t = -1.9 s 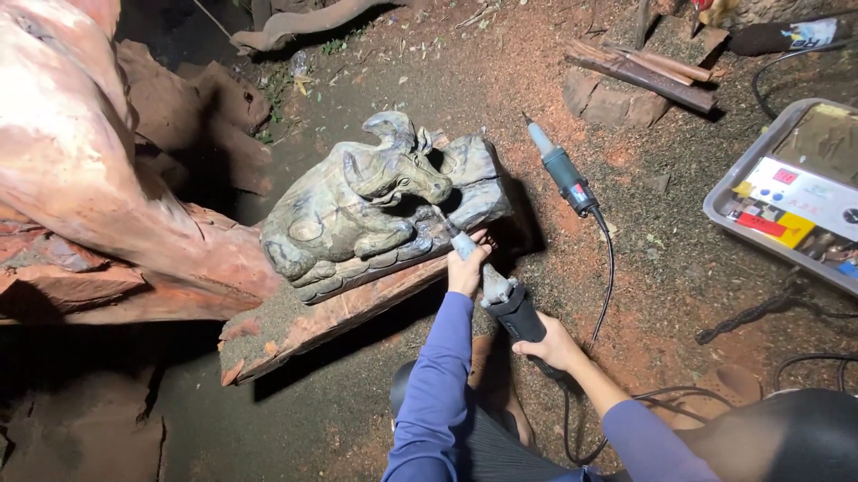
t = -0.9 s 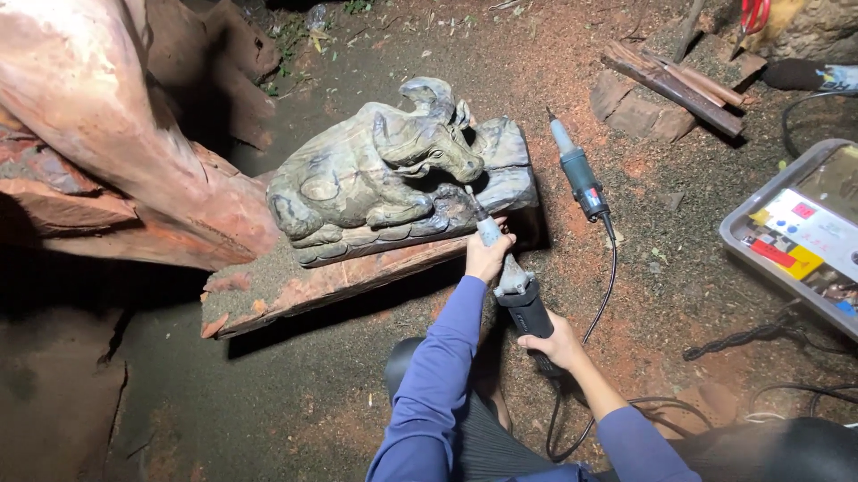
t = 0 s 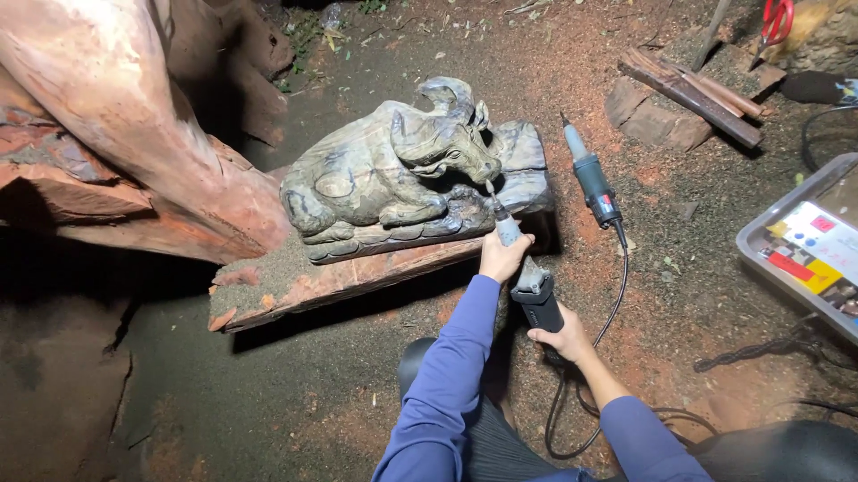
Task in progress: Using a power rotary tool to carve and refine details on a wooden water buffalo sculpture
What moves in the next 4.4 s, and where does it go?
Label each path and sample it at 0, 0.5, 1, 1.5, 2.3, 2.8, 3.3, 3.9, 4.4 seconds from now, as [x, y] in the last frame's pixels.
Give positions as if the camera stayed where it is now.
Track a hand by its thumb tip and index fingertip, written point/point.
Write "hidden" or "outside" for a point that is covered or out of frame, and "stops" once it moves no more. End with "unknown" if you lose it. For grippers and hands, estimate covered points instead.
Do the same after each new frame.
large black and silver rotary grinder: [534, 287] [530, 284] [528, 281] [544, 297] [534, 297] [540, 297] [539, 297] [602, 290] [622, 281]
wooden water buffalo sculpture: [405, 177] [405, 177] [405, 177] [405, 177] [405, 177] [405, 177] [405, 177] [403, 182] [405, 158]
left hand: [534, 237]/[524, 233] [526, 235]/[520, 237] [534, 236]/[521, 238] [534, 245]/[534, 232] [539, 236]/[536, 218] [546, 238]/[546, 223] [545, 233]/[541, 220] [399, 234]/[350, 252] [384, 201]/[343, 211]
right hand: [530, 335]/[541, 317] [525, 329]/[539, 312] [522, 337]/[531, 329] [554, 348]/[562, 327] [527, 351]/[542, 342] [537, 349]/[551, 338] [535, 356]/[547, 348] [576, 351]/[569, 335] [597, 345]/[586, 328]

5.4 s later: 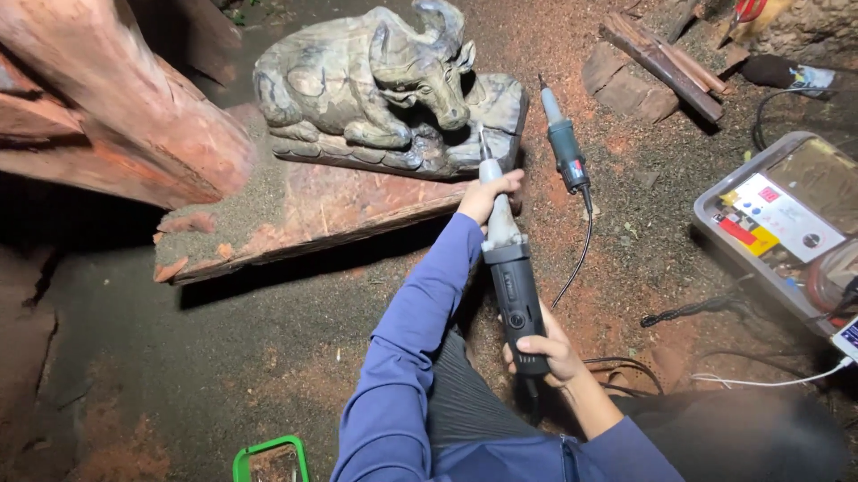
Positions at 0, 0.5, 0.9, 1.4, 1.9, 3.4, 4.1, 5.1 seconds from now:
large black and silver rotary grinder: [507, 250] [503, 241] [501, 242] [500, 251] [560, 230] [511, 231] [531, 201] [514, 244]
left hand: [518, 182]/[518, 172] [525, 172]/[520, 172] [522, 177]/[521, 166] [506, 187]/[515, 169] [520, 162]/[523, 148] [503, 155]/[512, 151] [508, 134]/[524, 128] [521, 187]/[506, 183]
right hand: [514, 343]/[510, 293] [501, 326]/[505, 299] [499, 327]/[505, 296] [498, 334]/[505, 290] [629, 325]/[628, 260] [534, 346]/[552, 264] [598, 329]/[587, 231] [509, 300]/[527, 257]

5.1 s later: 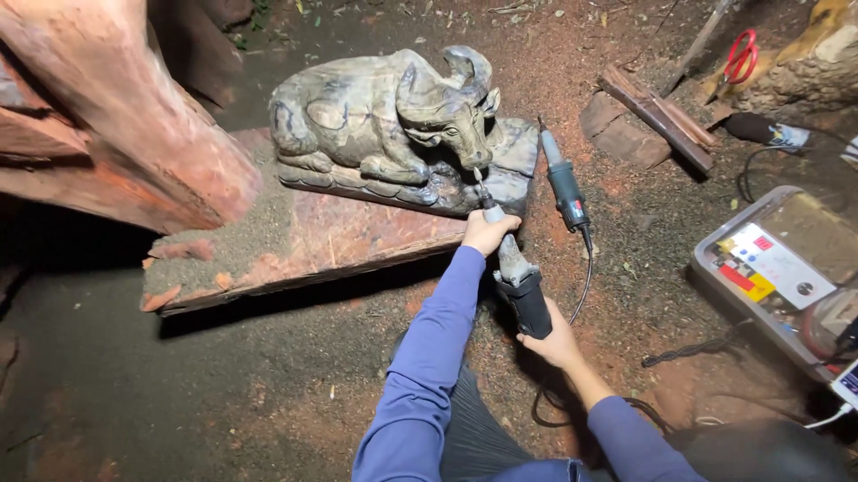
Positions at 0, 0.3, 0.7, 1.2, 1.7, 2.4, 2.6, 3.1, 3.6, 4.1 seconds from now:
large black and silver rotary grinder: [519, 280] [511, 279] [514, 290] [571, 256] [554, 247] [544, 250] [543, 246] [554, 233] [539, 241] [532, 261]
left hand: [527, 225]/[511, 220] [522, 221]/[507, 217] [527, 221]/[528, 218] [546, 183]/[545, 182] [528, 178]/[526, 170] [521, 186]/[532, 174] [514, 185]/[528, 178] [523, 175]/[542, 161] [499, 178]/[524, 158] [502, 197]/[521, 182]
right hand: [515, 337]/[532, 293] [503, 337]/[519, 297] [509, 371]/[520, 333] [623, 362]/[622, 294] [615, 352]/[612, 286] [599, 372]/[597, 287] [608, 366]/[598, 281] [617, 353]/[603, 265] [612, 355]/[590, 270] [582, 362]/[579, 300]

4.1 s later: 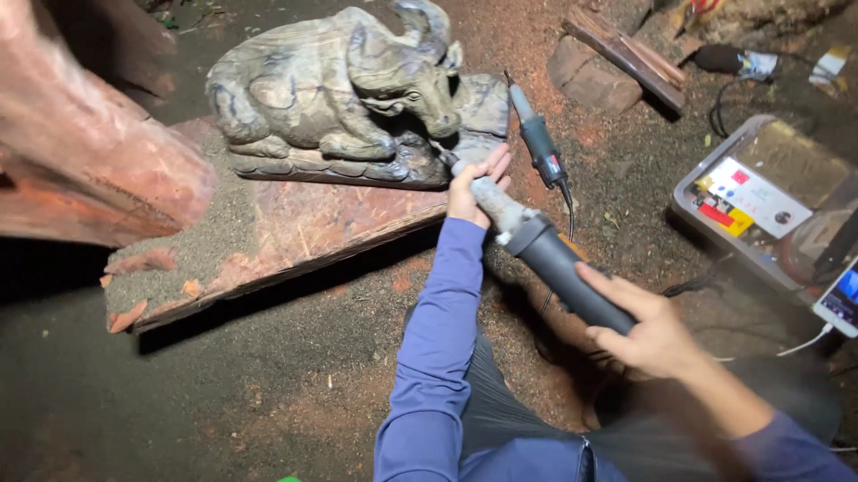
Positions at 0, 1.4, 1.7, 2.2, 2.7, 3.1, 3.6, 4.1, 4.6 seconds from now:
large black and silver rotary grinder: [526, 233] [495, 262] [498, 257] [493, 258] [483, 253] [504, 255] [514, 246] [534, 238] [555, 222]
left hand: [485, 168]/[503, 148] [474, 191]/[478, 189] [476, 188]/[477, 188] [475, 188]/[477, 187] [467, 186]/[468, 186] [475, 187]/[474, 191] [479, 180]/[485, 180] [492, 171]/[498, 165] [503, 161]/[512, 143]
right hand: [590, 333]/[580, 269] [522, 357]/[527, 304] [528, 353]/[531, 300] [522, 356]/[528, 298] [498, 359]/[505, 300] [538, 355]/[538, 295] [562, 345]/[557, 286] [595, 332]/[584, 269] [633, 303]/[615, 241]

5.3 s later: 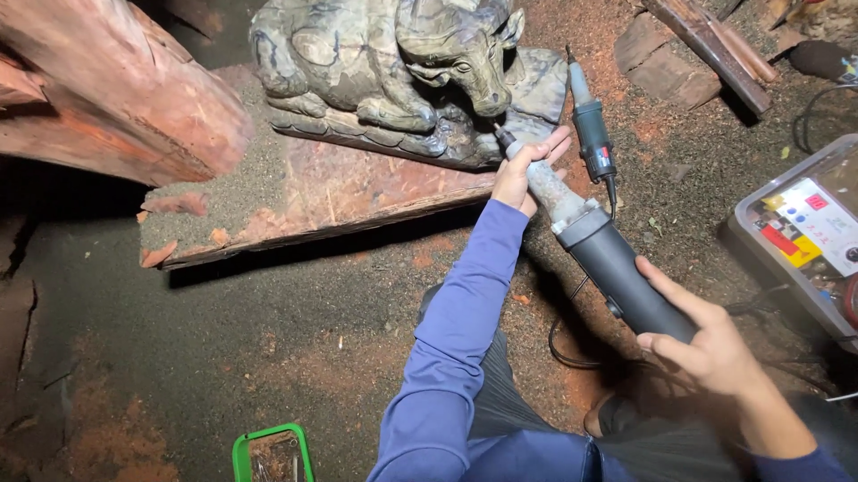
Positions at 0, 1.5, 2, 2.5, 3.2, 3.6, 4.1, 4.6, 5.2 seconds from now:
large black and silver rotary grinder: [581, 225] [562, 245] [579, 224] [544, 254] [516, 250] [505, 259] [530, 261] [542, 250] [603, 210]
left hand: [545, 149]/[564, 131] [562, 152]/[566, 141] [561, 136]/[562, 133] [544, 167]/[561, 155] [514, 169]/[542, 154] [510, 177]/[532, 164] [535, 182]/[549, 168] [545, 170]/[554, 164] [571, 129]/[564, 132]
right hand: [642, 340]/[641, 265] [570, 345]/[600, 274] [604, 327]/[623, 247] [545, 360]/[584, 287] [515, 347]/[553, 281] [496, 346]/[537, 288] [522, 331]/[560, 280] [539, 333]/[574, 273] [652, 314]/[661, 228]

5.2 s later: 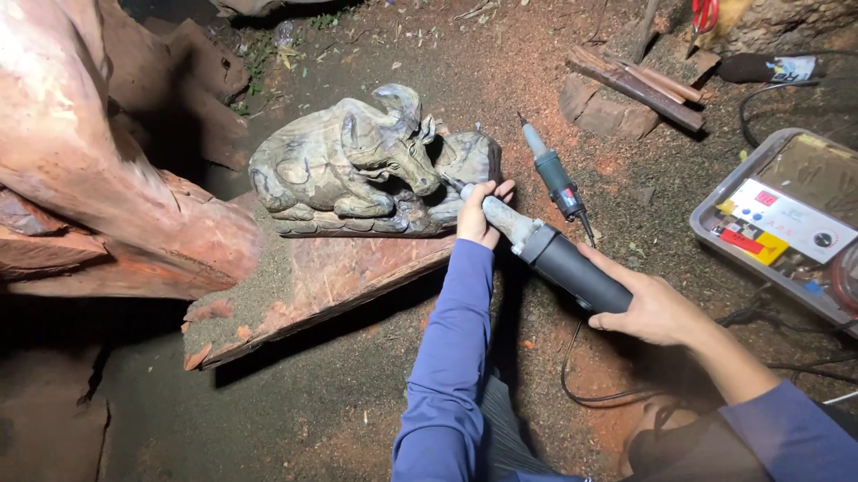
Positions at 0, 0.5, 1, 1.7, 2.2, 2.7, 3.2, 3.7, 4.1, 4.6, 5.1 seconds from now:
large black and silver rotary grinder: [535, 242] [537, 244] [541, 243] [546, 262] [443, 312] [443, 304] [443, 305] [465, 293] [469, 276] [485, 300] [494, 294]
left hand: [498, 182]/[496, 185] [496, 185]/[491, 190] [496, 184]/[494, 186] [503, 194]/[505, 189] [436, 237]/[455, 218] [443, 233]/[461, 212] [441, 236]/[460, 212] [449, 223]/[461, 209] [443, 207]/[458, 193] [462, 232]/[475, 226] [474, 227]/[483, 220]
right hand: [589, 326]/[579, 248] [593, 320]/[582, 248] [596, 319]/[584, 247] [592, 340]/[586, 264] [442, 403]/[473, 331] [429, 389]/[463, 330] [431, 388]/[462, 328] [475, 371]/[495, 303] [488, 353]/[503, 287] [507, 379]/[520, 312] [517, 370]/[528, 305]

